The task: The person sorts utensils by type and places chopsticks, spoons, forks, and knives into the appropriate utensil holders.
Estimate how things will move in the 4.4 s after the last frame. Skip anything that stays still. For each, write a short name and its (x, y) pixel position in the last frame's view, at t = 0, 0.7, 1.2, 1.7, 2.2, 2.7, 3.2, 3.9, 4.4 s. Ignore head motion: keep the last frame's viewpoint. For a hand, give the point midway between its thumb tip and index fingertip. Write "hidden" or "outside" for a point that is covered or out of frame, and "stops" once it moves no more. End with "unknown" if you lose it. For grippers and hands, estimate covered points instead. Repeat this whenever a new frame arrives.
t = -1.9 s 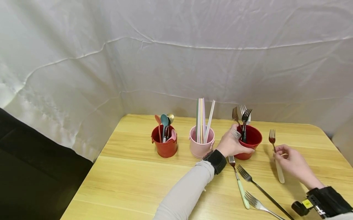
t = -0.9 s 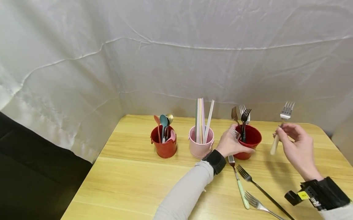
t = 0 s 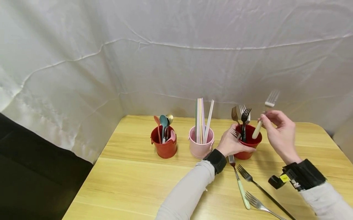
cream-handled fork: (264, 116) (254, 132) stops
right hand: (263, 117) (268, 137) (264, 154) (265, 164) (266, 176) (265, 185) (263, 186) (262, 188) (266, 190)

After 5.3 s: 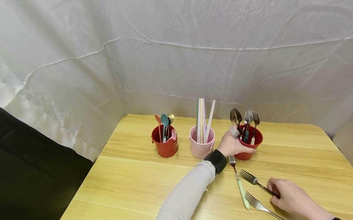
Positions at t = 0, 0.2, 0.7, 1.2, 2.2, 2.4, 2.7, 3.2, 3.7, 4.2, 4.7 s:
long black fork: (272, 194) (275, 194) (280, 189) (285, 184) (288, 173) (288, 168) (284, 159) (288, 128) (280, 113) (254, 125) (246, 125)
right hand: (272, 195) (274, 195) (280, 191) (284, 186) (285, 173) (285, 169) (283, 160) (283, 133) (275, 116) (262, 122) (268, 136)

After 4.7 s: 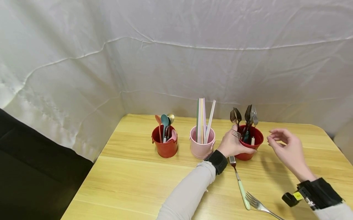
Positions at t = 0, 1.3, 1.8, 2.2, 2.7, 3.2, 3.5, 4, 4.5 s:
silver metal fork: (271, 213) (271, 213) (271, 213) (274, 210) (273, 205) (273, 202) (272, 197) (272, 189) (272, 174)
right hand: (268, 136) (276, 209) (281, 216) (279, 215) (274, 207) (272, 204) (269, 198) (269, 190) (271, 175)

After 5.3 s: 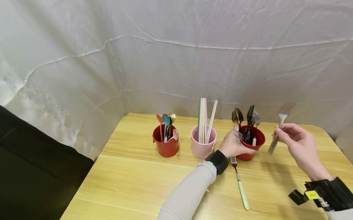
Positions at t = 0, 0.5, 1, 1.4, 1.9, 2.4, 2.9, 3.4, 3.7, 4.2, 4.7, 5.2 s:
silver metal fork: (279, 128) (276, 117) (256, 129) hidden hidden hidden hidden hidden hidden hidden hidden hidden
green-handled fork: (240, 183) (240, 183) (240, 183) (240, 183) (240, 183) (240, 183) (240, 183) (245, 184) (255, 190) (261, 192) (261, 192) (266, 190)
right hand: (277, 131) (272, 119) (259, 125) (263, 132) (266, 148) (252, 169) (240, 175) (244, 182) (254, 188) (255, 190) (256, 190) (259, 188)

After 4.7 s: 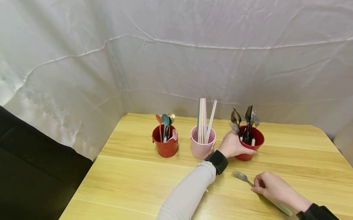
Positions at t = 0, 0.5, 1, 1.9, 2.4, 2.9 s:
green-handled fork: (260, 192) (265, 190) (268, 178) (274, 132) (269, 120) (248, 130)
right hand: (255, 190) (258, 188) (262, 176) (270, 131) (267, 117) (263, 126)

